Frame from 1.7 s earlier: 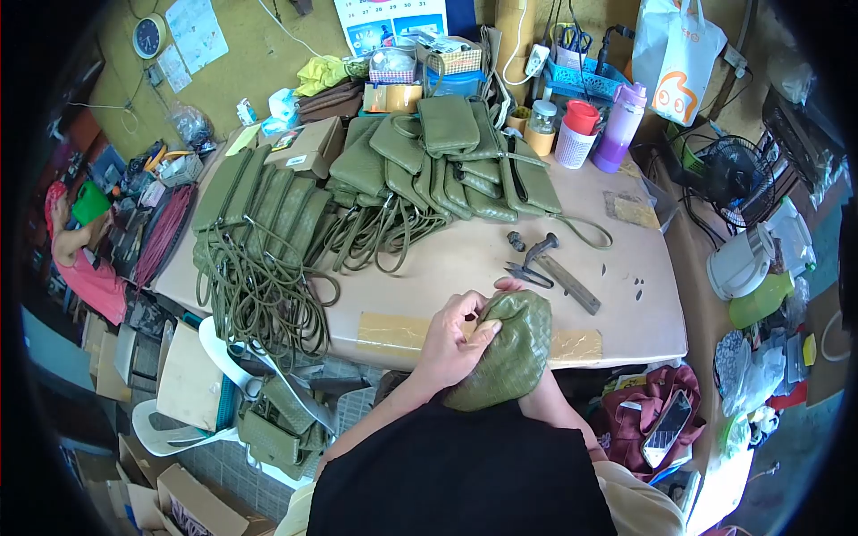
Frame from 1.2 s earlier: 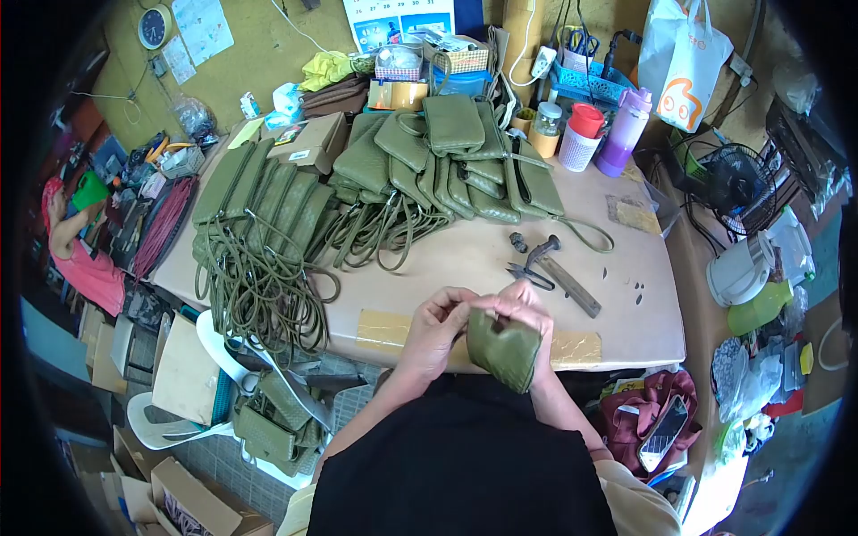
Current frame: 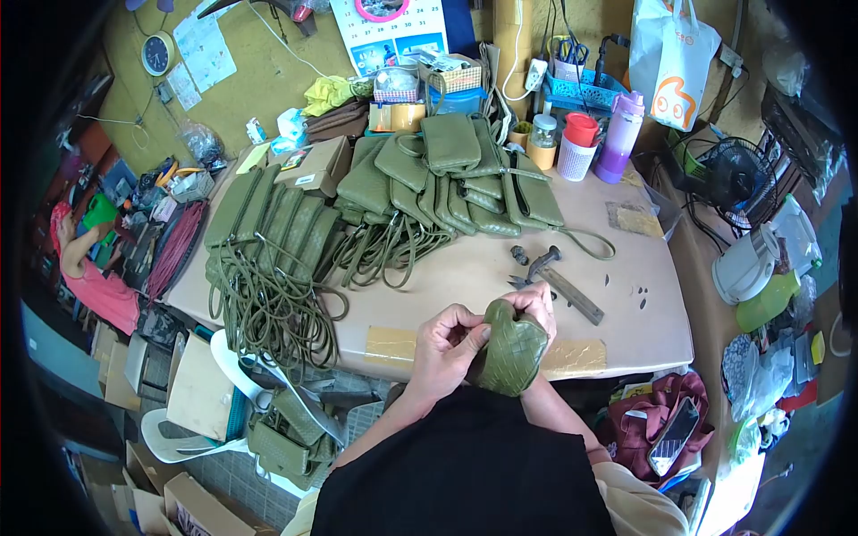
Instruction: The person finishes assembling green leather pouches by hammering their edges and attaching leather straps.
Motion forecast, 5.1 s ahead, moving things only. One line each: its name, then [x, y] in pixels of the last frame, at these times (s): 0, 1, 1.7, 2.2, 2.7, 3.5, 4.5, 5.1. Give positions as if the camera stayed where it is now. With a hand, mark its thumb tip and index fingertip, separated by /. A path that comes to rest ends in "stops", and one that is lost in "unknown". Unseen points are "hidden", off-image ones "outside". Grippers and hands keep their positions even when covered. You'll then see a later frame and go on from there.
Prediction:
green woven leather pouch with wrist strap: [509, 350] [463, 344] [460, 352] [464, 348] [467, 339] [419, 330] [426, 346] [447, 343]
left hand: [494, 330]/[485, 326] [422, 293]/[418, 297] [473, 324]/[446, 294] [451, 329]/[451, 311] [407, 333]/[394, 320] [395, 326]/[414, 313] [408, 341]/[422, 318] [443, 321]/[445, 310]
right hand: [485, 309]/[502, 303] [480, 303]/[470, 294] [475, 320]/[479, 303] [482, 321]/[491, 305] [530, 315]/[535, 314] [436, 325]/[439, 299] [447, 320]/[457, 323] [532, 300]/[543, 284]

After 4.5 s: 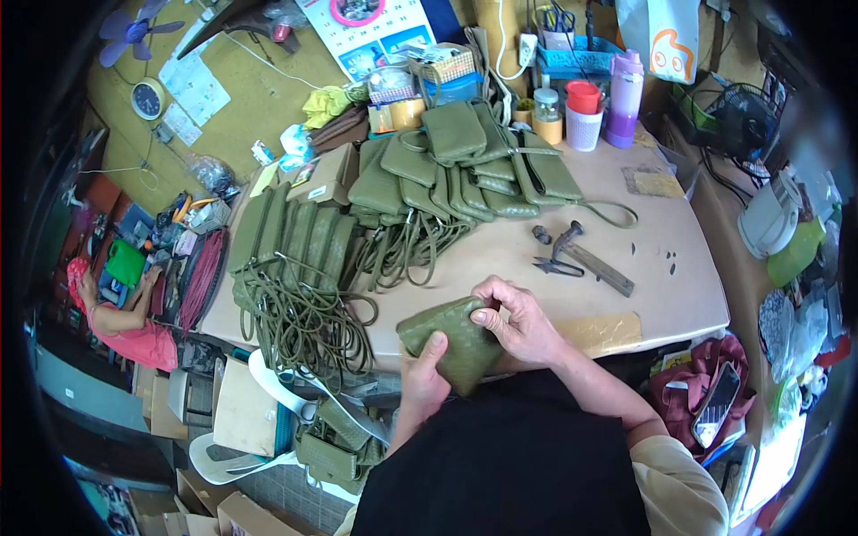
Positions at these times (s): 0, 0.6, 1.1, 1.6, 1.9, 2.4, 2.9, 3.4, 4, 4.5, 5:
green woven leather pouch with wrist strap: [453, 342] [479, 333] [483, 335] [493, 344] [483, 345] [474, 335] [469, 341] [498, 343] [512, 340] [510, 329] [515, 333]
black thread snips: [559, 267] [554, 267] [521, 262] stops
left hand: [435, 339]/[447, 314] [472, 312]/[473, 300] [467, 347]/[474, 314] [455, 316]/[495, 309] [451, 324]/[483, 312] [456, 331]/[461, 311] [456, 338]/[465, 317] [439, 309]/[439, 300] [470, 315]/[465, 319] [502, 344]/[508, 309] [505, 340]/[511, 308]
right hand: [471, 312]/[481, 314] [559, 279]/[568, 261] [522, 276]/[525, 276] [491, 301]/[509, 304] [477, 323]/[496, 309] [491, 320]/[495, 301] [486, 317]/[487, 306] [512, 307]/[520, 305] [515, 325]/[534, 315] [515, 361]/[524, 315] [548, 281]/[547, 274]

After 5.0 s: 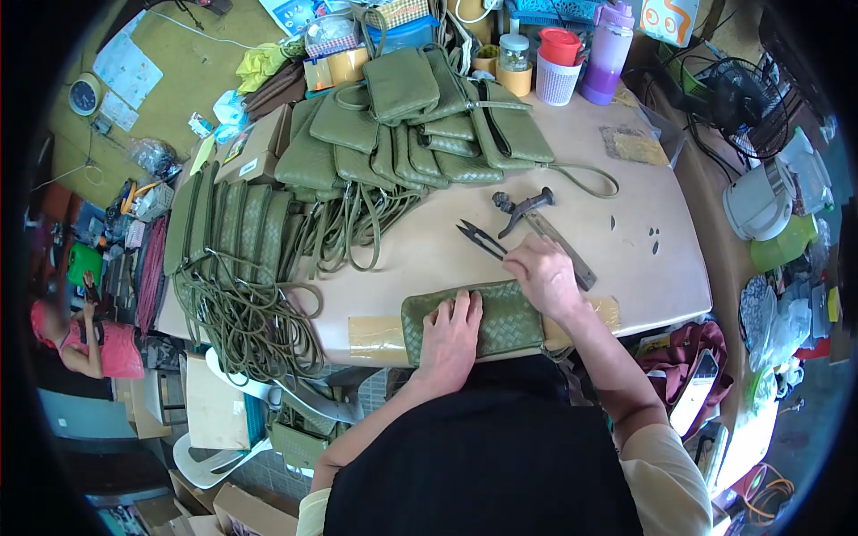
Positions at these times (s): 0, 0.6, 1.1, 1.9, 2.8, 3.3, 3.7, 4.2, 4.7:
green woven leather pouch with wrist strap: [477, 323] [481, 324] [484, 332] [482, 336] [477, 346] [471, 295] [468, 303] stops
hammer with wooden handle: [552, 241] [552, 241] [552, 241] [552, 241] [552, 241] [552, 241] [552, 241] [552, 241] [566, 222]
black thread snips: [484, 241] [446, 205] stops
left hand: [465, 331]/[471, 294] [492, 287]/[490, 280] [488, 300]/[487, 291] [473, 308]/[471, 295] [453, 316]/[442, 315] [479, 293]/[479, 259] [478, 306]/[462, 256] [494, 314]/[463, 253] [481, 307]/[448, 253]
right hand: [514, 263]/[513, 255] [514, 298]/[521, 283] [515, 298]/[519, 287] [504, 296]/[509, 288] [481, 307]/[487, 301] [504, 280]/[508, 259] [499, 327]/[503, 297] [538, 339]/[531, 328] [565, 238]/[572, 218]

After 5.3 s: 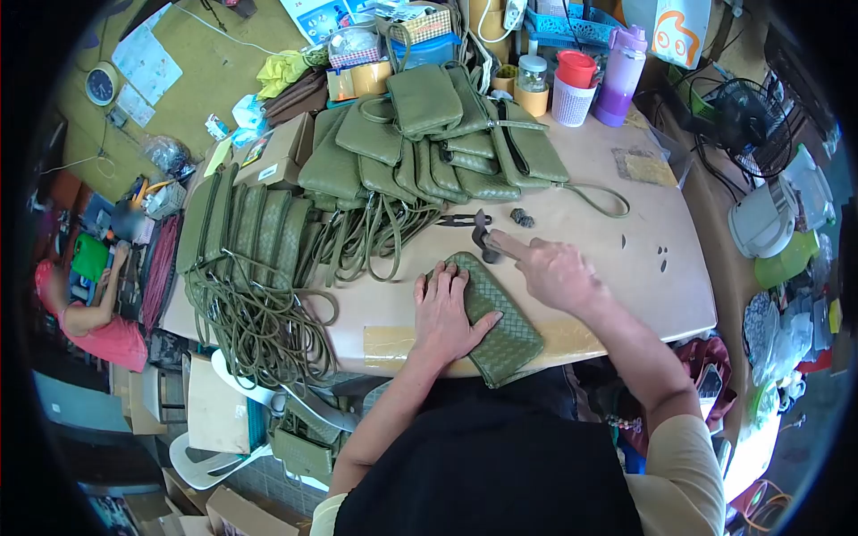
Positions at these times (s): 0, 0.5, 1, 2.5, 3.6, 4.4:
hammer with wooden handle: [520, 255] [528, 279] [544, 275] [610, 355] [586, 320] [520, 262]
left hand: [498, 313]/[464, 270] [497, 317]/[462, 274] [504, 311]/[469, 261] [518, 342]/[501, 295] [489, 298]/[483, 269] [487, 297]/[463, 262]
right hand: [522, 263]/[498, 225] [532, 283]/[513, 243] [545, 289]/[527, 242] [615, 373]/[602, 330] [586, 347]/[582, 304] [518, 275]/[503, 241]

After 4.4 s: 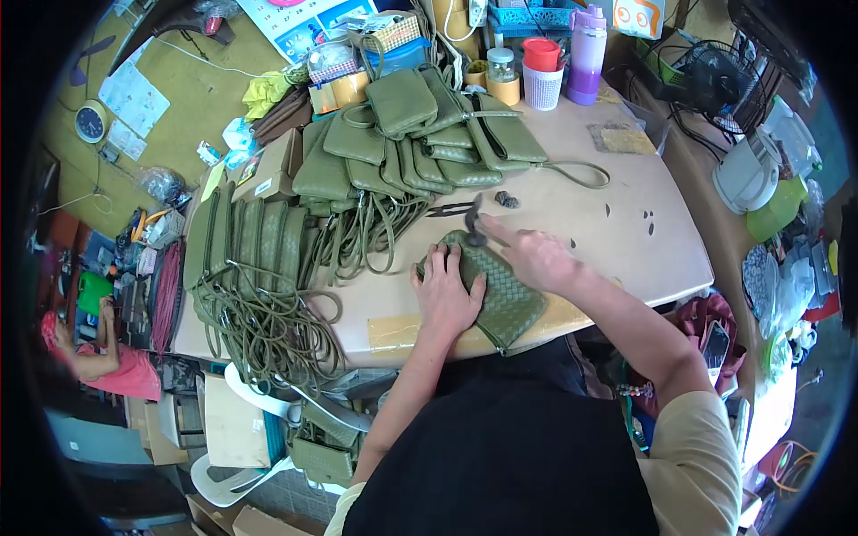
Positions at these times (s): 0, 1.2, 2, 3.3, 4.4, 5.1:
green woven leather pouch with wrist strap: [485, 288] [486, 288] [487, 301] [472, 282] [459, 275] [470, 302]
hammer with wooden handle: [507, 239] [584, 224] stops
left hand: [480, 277]/[453, 247] [431, 287]/[448, 260] [431, 292]/[429, 287] [452, 336]/[452, 350] [448, 331]/[445, 318] [443, 340]/[427, 334]
right hand: [507, 251]/[488, 221] [553, 253]/[564, 221] [547, 297]/[552, 275] [494, 315]/[507, 316] [457, 344]/[447, 329] [503, 269]/[511, 261]

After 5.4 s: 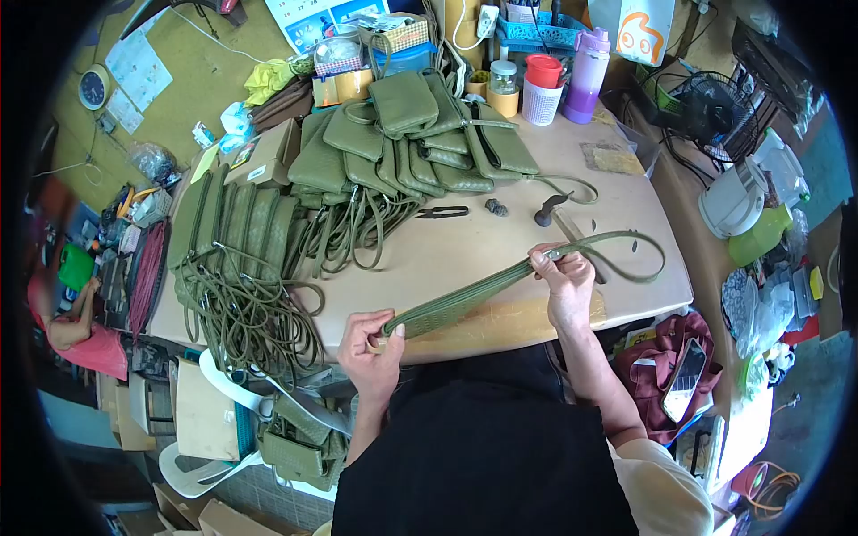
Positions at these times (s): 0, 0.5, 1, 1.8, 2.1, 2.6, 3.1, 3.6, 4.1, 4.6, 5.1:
green woven leather pouch with wrist strap: [461, 297] [470, 288] [475, 298] [464, 305] [473, 318] [456, 294] [454, 297] [457, 297] [457, 300] [451, 303] [452, 305]
left hand: [398, 326]/[388, 316] [421, 314]/[409, 292] [427, 314]/[421, 297] [426, 309]/[423, 301] [431, 312]/[432, 314] [398, 310]/[396, 301] [396, 296]/[396, 293] [396, 294]/[401, 295] [395, 297]/[402, 295] [410, 302]/[415, 301] [407, 302]/[416, 295]
right hand: [532, 256]/[535, 254] [545, 257]/[550, 256] [553, 260]/[554, 257] [450, 299]/[460, 298] [451, 300]/[458, 304] [511, 283]/[519, 265] [503, 281]/[509, 274] [504, 277]/[504, 274] [505, 275]/[501, 275] [419, 292]/[430, 292] [479, 281]/[481, 279]

